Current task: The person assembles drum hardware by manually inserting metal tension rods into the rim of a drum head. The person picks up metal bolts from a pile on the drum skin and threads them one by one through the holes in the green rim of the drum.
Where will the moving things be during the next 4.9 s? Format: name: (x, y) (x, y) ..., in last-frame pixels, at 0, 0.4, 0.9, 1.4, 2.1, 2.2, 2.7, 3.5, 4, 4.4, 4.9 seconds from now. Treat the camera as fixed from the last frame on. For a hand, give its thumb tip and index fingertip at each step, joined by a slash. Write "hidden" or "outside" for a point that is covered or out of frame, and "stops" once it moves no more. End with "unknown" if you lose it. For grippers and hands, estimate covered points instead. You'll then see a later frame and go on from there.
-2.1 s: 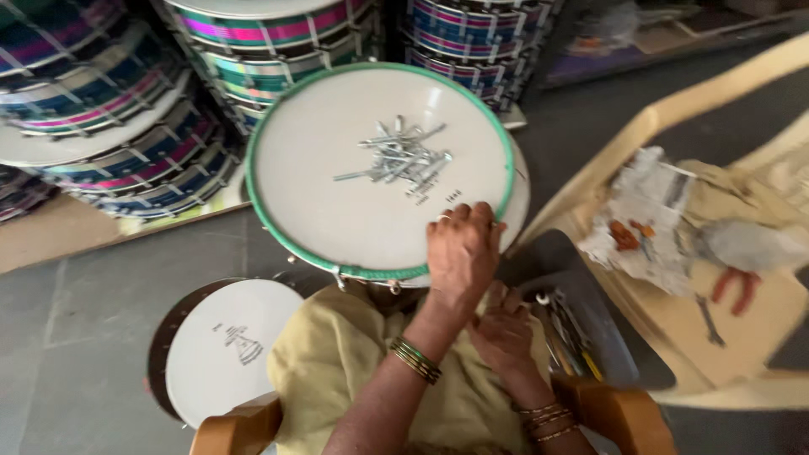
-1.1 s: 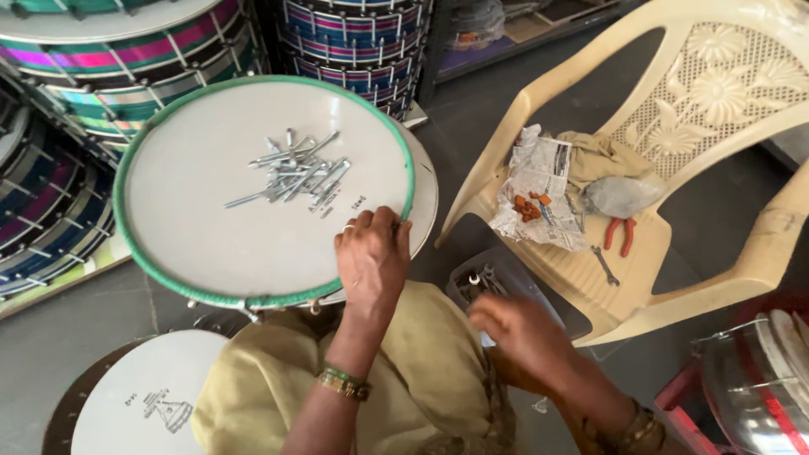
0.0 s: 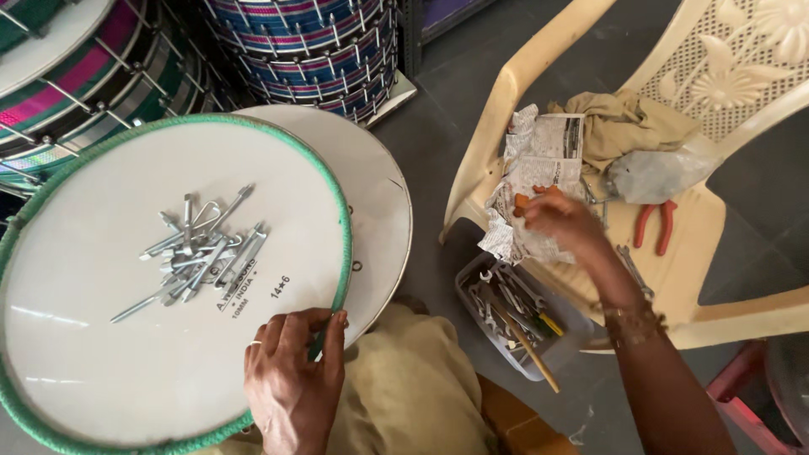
drum with green rim: (171, 286) (183, 269) (176, 264) (176, 263) (127, 288) (105, 301) outside outside outside (4, 393) (149, 283)
small orange piece: (541, 191) (544, 189) (548, 187) (553, 185) (545, 155) (527, 158) hidden hidden hidden hidden hidden
left hand: (340, 316)/(326, 320) (341, 316)/(327, 317) (335, 318)/(323, 318) (334, 317)/(322, 314) (325, 315)/(310, 318) (321, 316)/(306, 319) (301, 320)/(282, 321) (297, 358)/(281, 343) (250, 422)/(254, 417) (247, 402)/(231, 399) (238, 404)/(220, 391)
right hand: (528, 220)/(524, 216) (550, 190)/(544, 179) (553, 183)/(551, 177) (558, 187)/(559, 183) (548, 164)/(557, 150) (538, 178)/(544, 155) (325, 400)/(312, 369) outside outside (369, 155)/(376, 127) (355, 200)/(343, 194)

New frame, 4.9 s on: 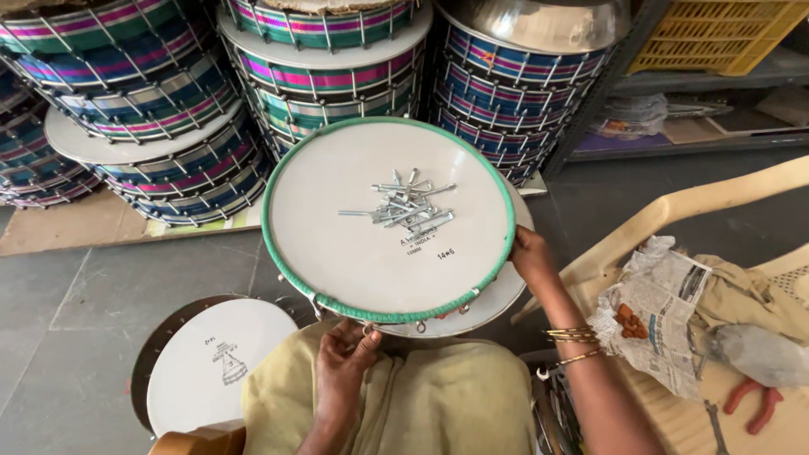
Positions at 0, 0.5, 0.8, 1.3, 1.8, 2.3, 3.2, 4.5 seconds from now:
drum with green rim: (389, 219) (399, 226) (417, 228) (412, 224) stops
metal hooked tension rod: (439, 191) (439, 191) (439, 191) (439, 191) (468, 246) (446, 245) stops
left hand: (373, 336)/(354, 322) (321, 309)/(320, 296) (316, 276)/(316, 261) (284, 221)/(280, 199) (314, 246)/(311, 218) (437, 253)/(439, 258) (429, 246)/(434, 246) (438, 250)/(432, 245)
right hand: (504, 241)/(496, 232) (499, 309)/(499, 308) (473, 334)/(474, 332) (464, 267)/(469, 267) (472, 265)/(479, 263) (446, 272)/(440, 267) (457, 262)/(443, 268) (443, 274)/(446, 269)

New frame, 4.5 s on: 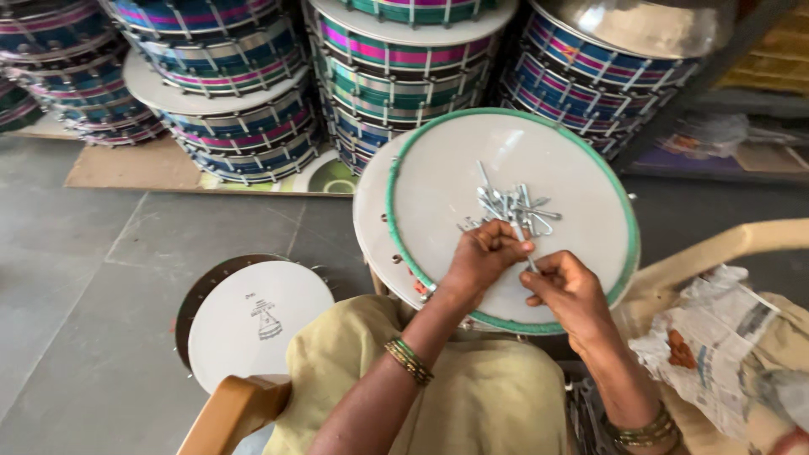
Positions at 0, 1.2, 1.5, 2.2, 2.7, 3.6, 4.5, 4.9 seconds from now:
metal hooked tension rod: (523, 245) (524, 243) (527, 242) (528, 241) (529, 244) (523, 240) (527, 238) (563, 265)
left hand: (527, 246)/(521, 241) (533, 248)/(525, 249) (532, 252)/(532, 243) (535, 250)/(531, 243) (534, 250)/(532, 245) (539, 245)/(528, 247) (534, 247)/(537, 244) (555, 281)/(557, 266)
right hand: (528, 271)/(528, 267) (536, 272)/(534, 265) (530, 275)/(534, 271) (527, 274)/(535, 271) (528, 272)/(534, 272) (522, 275)/(531, 276) (572, 262)/(565, 254) (562, 269)/(556, 260)

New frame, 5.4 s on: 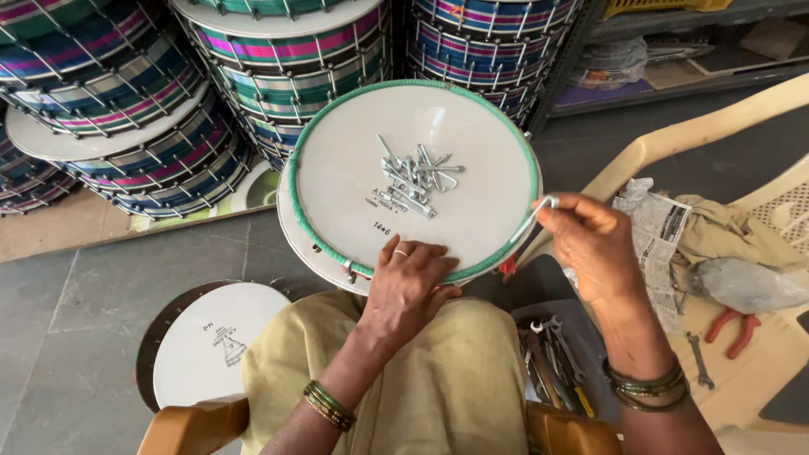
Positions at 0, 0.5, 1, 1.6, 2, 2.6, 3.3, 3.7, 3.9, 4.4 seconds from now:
metal hooked tension rod: (532, 219) (508, 254) (495, 269) (498, 277) (500, 283) (491, 271) (490, 267) (498, 264) stops
left hand: (457, 291)/(455, 259) (441, 289)/(445, 263) (434, 290)/(436, 265) (518, 282)/(504, 272) (514, 273)/(521, 266) (497, 260)/(511, 256) (487, 258)/(498, 254) (484, 274)/(480, 260) (484, 275)/(480, 258) (473, 276)/(478, 265)
right hand: (545, 216)/(538, 206) (520, 254)/(512, 246) (506, 272)/(500, 260) (513, 278)/(510, 267) (513, 278)/(509, 266) (502, 269)/(502, 263) (501, 269)/(500, 262) (504, 266)/(507, 234) (504, 266)/(500, 236) (501, 265)/(497, 248)

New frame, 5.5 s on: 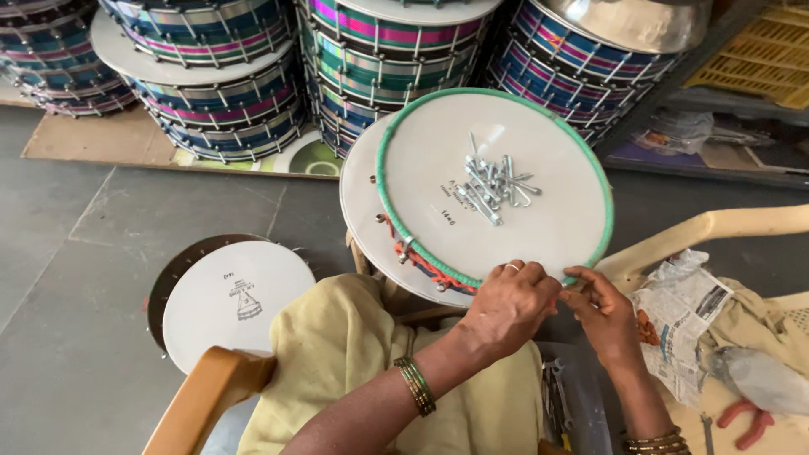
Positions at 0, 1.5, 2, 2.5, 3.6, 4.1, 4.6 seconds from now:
drum with green rim: (494, 192) (506, 204) (508, 204) (507, 202) (506, 201) (509, 188) (501, 187)
metal hooked tension rod: (566, 282) hidden hidden hidden hidden (533, 298) (525, 307)
left hand: (550, 307)/(548, 295) (572, 300)/(562, 285) (569, 292)/(557, 282) (571, 292)/(556, 281) (564, 297)/(551, 287) (550, 300)/(541, 288) (543, 301)/(534, 290)
right hand: (565, 296)/(566, 272) (534, 302)/(534, 300) (526, 300)/(522, 296) (522, 295)/(517, 295) (523, 299)/(509, 293) (513, 317)/(493, 298) (516, 319)/(488, 300)

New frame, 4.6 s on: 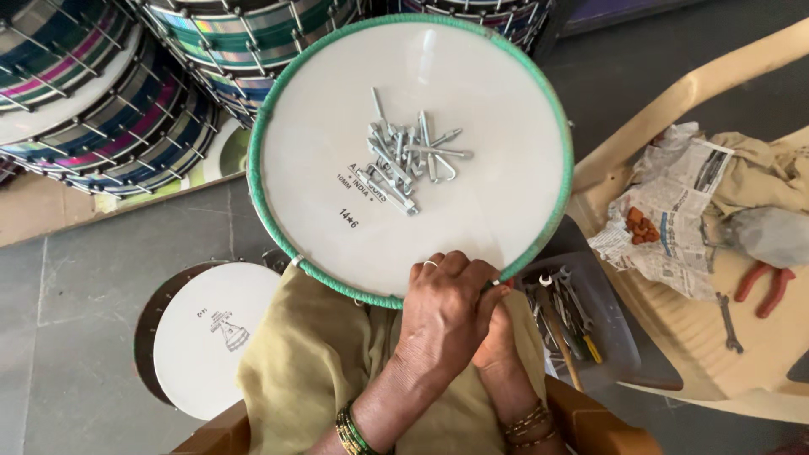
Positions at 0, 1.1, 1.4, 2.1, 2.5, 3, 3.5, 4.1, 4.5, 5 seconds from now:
right hand: (495, 286)/(460, 272) (491, 288)/(459, 274) (489, 289)/(466, 284) (490, 287)/(462, 283) (485, 289)/(483, 314) stops

